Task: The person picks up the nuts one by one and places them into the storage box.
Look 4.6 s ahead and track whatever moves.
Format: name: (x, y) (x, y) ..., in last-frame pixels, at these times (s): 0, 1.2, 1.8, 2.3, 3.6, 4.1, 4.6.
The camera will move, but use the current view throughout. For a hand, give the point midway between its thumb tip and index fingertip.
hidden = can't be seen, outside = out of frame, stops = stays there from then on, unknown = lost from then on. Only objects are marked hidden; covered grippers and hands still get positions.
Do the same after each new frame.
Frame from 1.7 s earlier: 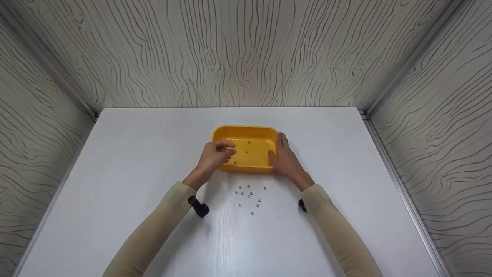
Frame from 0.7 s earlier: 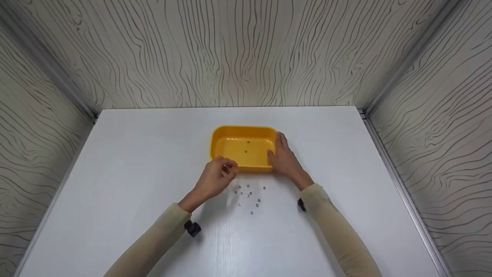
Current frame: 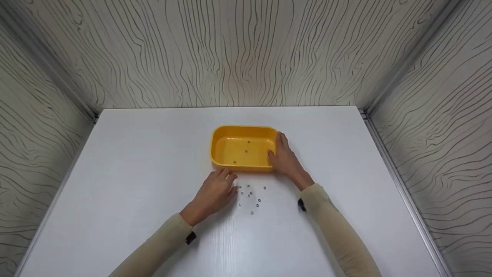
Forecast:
left hand: (243, 189) (240, 199) (237, 203) (238, 203) stops

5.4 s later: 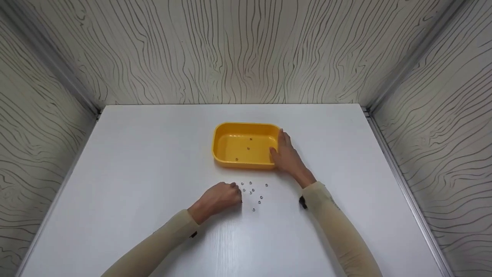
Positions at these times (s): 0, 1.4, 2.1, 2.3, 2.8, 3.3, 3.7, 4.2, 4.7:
small metal nut: hidden hidden hidden (239, 152) (238, 145) hidden hidden hidden (242, 138)
left hand: (239, 199) (249, 178) (247, 164) (246, 159) (245, 150) (242, 144) (242, 141) stops

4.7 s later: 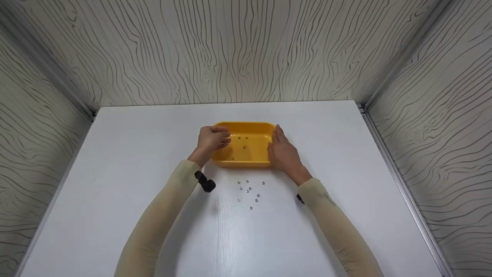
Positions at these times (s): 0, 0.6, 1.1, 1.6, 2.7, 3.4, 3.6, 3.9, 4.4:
left hand: (235, 139) (244, 149) (248, 166) (248, 188) (245, 207) stops

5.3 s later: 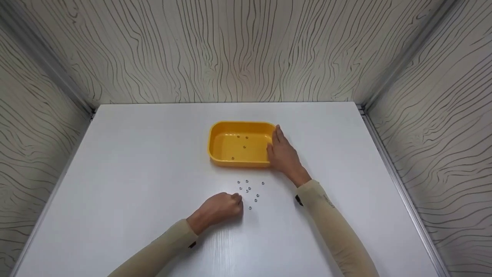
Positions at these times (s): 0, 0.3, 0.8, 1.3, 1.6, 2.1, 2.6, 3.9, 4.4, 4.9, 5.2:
left hand: (241, 207) (243, 200) (241, 191) (240, 185) (240, 180) (240, 172) (241, 161) (236, 143) (234, 143) (237, 143) (242, 147)

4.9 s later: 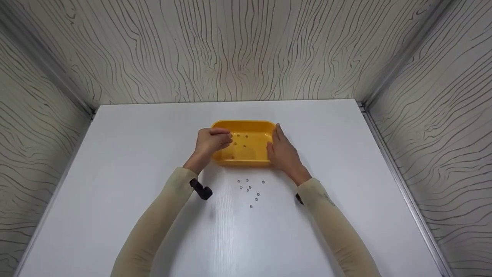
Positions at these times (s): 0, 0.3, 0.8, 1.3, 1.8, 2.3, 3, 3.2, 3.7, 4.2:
left hand: (237, 141) (242, 146) (247, 158) (251, 178) (246, 187) (246, 187) (241, 188) (240, 189) (239, 191) (239, 187)

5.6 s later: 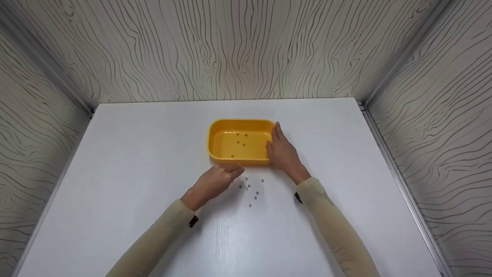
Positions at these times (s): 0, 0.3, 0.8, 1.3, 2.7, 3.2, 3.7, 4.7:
small metal nut: (242, 170) (243, 166) (241, 155) (239, 148) (231, 137) hidden hidden (229, 139)
left hand: (247, 179) (248, 176) (248, 163) (245, 154) (234, 139) (236, 138) (242, 145) (251, 180)

